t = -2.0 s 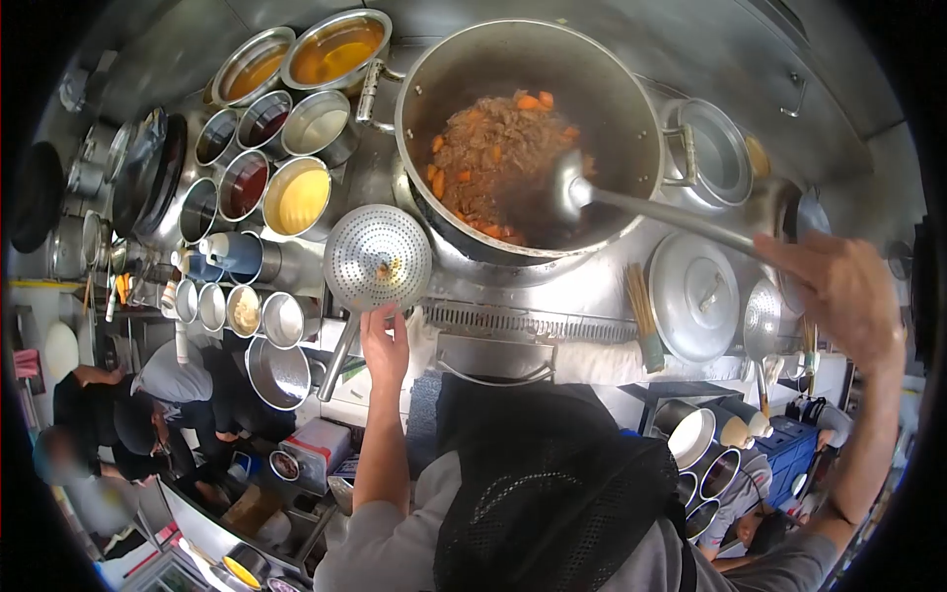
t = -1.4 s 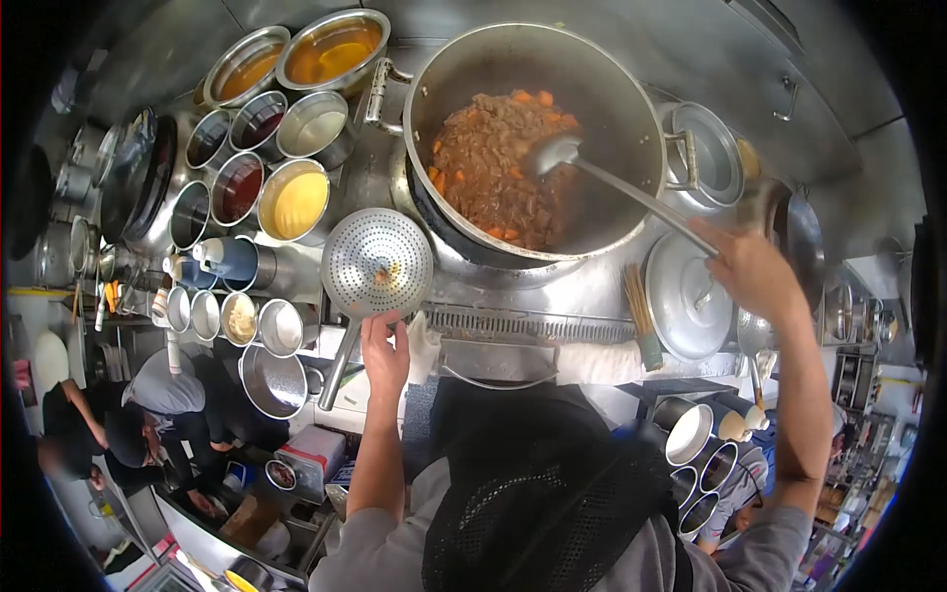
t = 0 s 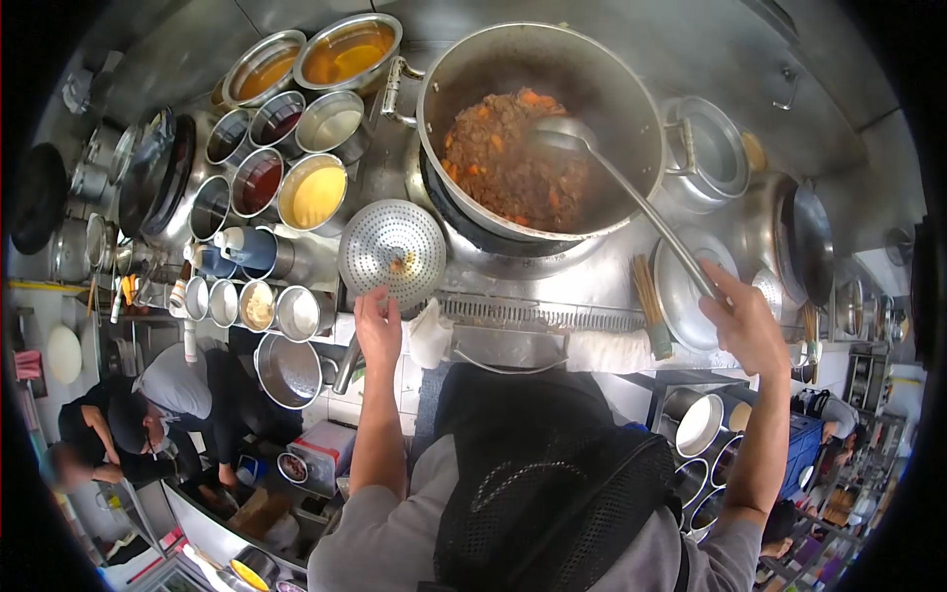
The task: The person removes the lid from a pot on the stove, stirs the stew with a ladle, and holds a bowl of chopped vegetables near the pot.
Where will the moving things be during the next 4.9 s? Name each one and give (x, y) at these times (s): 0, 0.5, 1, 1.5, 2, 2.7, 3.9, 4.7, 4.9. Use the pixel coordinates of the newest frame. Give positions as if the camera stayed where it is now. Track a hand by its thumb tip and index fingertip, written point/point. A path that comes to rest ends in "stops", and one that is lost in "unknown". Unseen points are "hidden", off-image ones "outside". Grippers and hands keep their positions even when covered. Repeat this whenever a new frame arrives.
long steel ladle with wooden grip: (618, 178) (632, 183) (718, 251) (642, 270) (635, 274) (633, 279) (633, 279) (686, 272) (743, 255)
small morsel of food: (398, 265) (398, 265) hidden hidden hidden (747, 313) hidden hidden hidden
left hand: (392, 301)/(385, 291) (384, 293)/(378, 283) (396, 270)/(389, 262) (429, 270)/(425, 268) (729, 581)/(738, 562) (742, 342)/(746, 306) (614, 363)/(605, 295) (439, 346)/(421, 317) (437, 346)/(424, 320)
right hand: (708, 305)/(706, 265) (651, 350)/(670, 314) (666, 353)/(687, 337) (607, 352)/(631, 333) (609, 351)/(625, 334) (718, 305)/(728, 294) (626, 338)/(639, 323) (640, 359)/(655, 349) (673, 386)/(682, 366)

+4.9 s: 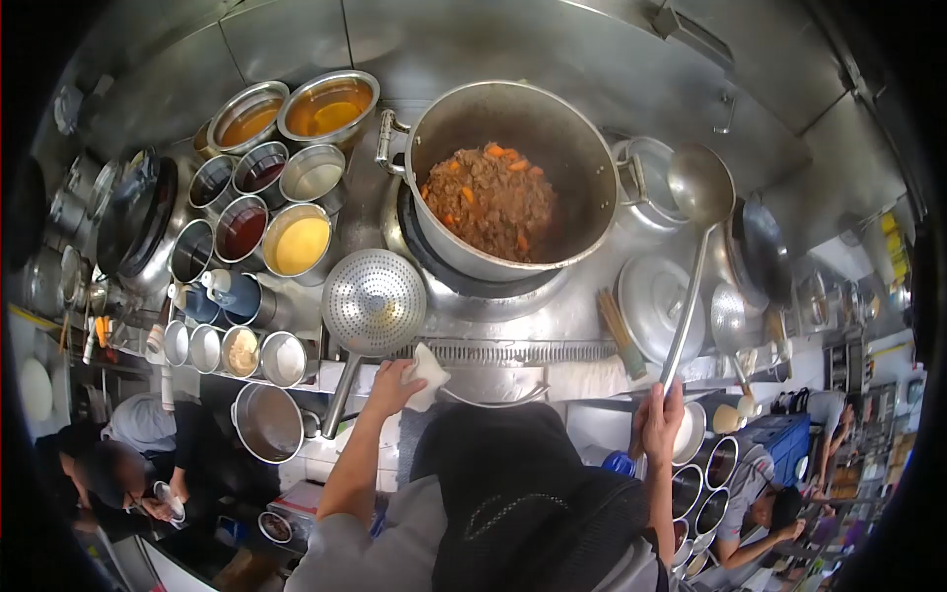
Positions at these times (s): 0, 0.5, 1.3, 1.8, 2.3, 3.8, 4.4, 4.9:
long steel ladle with wooden grip: (698, 263) (547, 226) (553, 220) (569, 230) (577, 235) (609, 268) (565, 289) (556, 298)
left hand: (424, 385)/(409, 362) (424, 383)/(404, 355) (431, 383)/(407, 360) (542, 340)/(540, 315) (590, 266)/(605, 278) (436, 383)/(413, 363) (431, 387)/(404, 358) (422, 390)/(405, 366)
right hand: (655, 385)/(659, 368) (608, 305)/(601, 278) (610, 262)/(598, 249) (627, 320)/(618, 295) (628, 351)/(619, 318) (740, 409)/(750, 371) (733, 498)/(760, 448) (701, 538)/(735, 489)

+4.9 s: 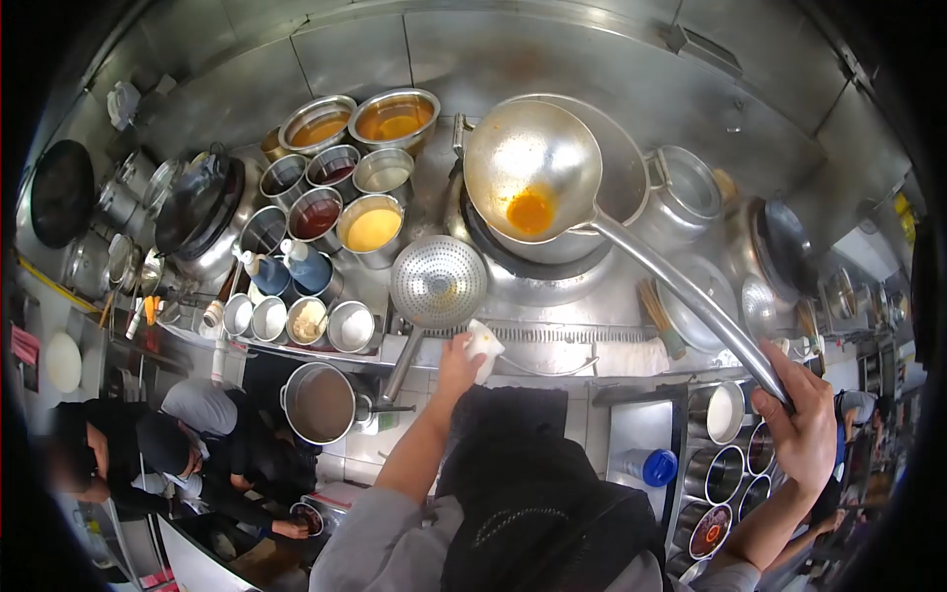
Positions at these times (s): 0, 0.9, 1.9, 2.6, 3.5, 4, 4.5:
long steel ladle with wooden grip: (604, 225) (610, 262) (352, 319) (346, 293) (339, 243) (758, 227) (667, 286)
crumpled white cloth: (482, 348) (454, 356) stops
left hand: (482, 357)/(467, 333) (447, 388)/(426, 366) (413, 455)/(402, 446) (411, 442)/(400, 434) (407, 420)/(395, 412) (405, 440)/(392, 435) (424, 440)/(412, 433)
right hand: (756, 398)/(771, 342) (777, 438)/(792, 386) (844, 521)/(841, 524) (850, 533)/(875, 485) unknown

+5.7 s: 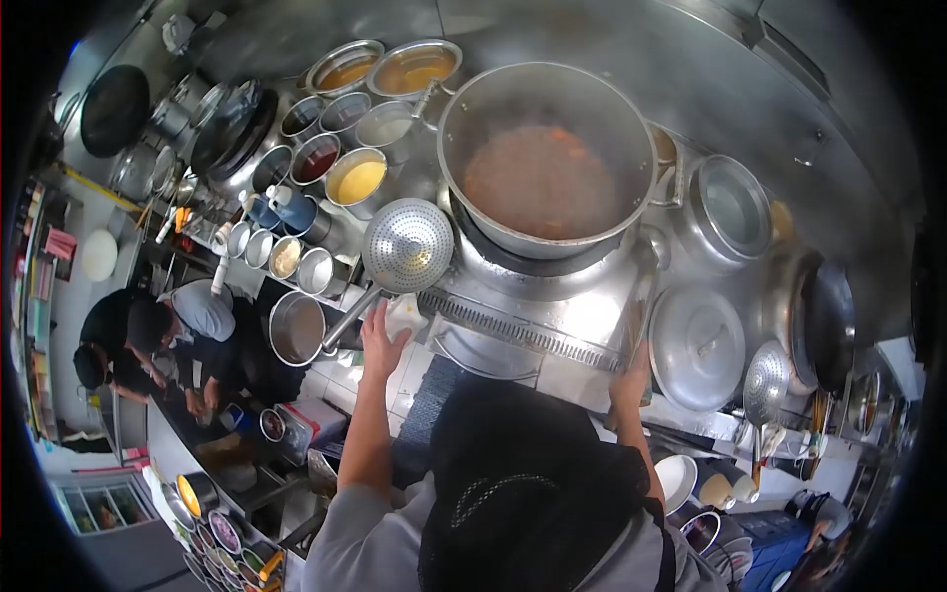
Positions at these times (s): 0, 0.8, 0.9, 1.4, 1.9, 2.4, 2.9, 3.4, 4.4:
long steel ladle with wooden grip: (641, 303) (623, 349) stops
left hand: (403, 330)/(382, 305) (442, 339)/(451, 330) (476, 378)/(478, 373) (486, 540)/(494, 539) (490, 532)/(494, 532) (513, 491)/(515, 489) (506, 499)/(509, 497) (486, 543)/(489, 542) (456, 454)/(475, 441)
right hand: (625, 366)/(650, 339) (574, 482)/(591, 477) (542, 518)/(557, 516) (397, 551)/(403, 553) (423, 575)/(426, 571) outside outside (398, 589)/(397, 583) (547, 514)/(541, 508)

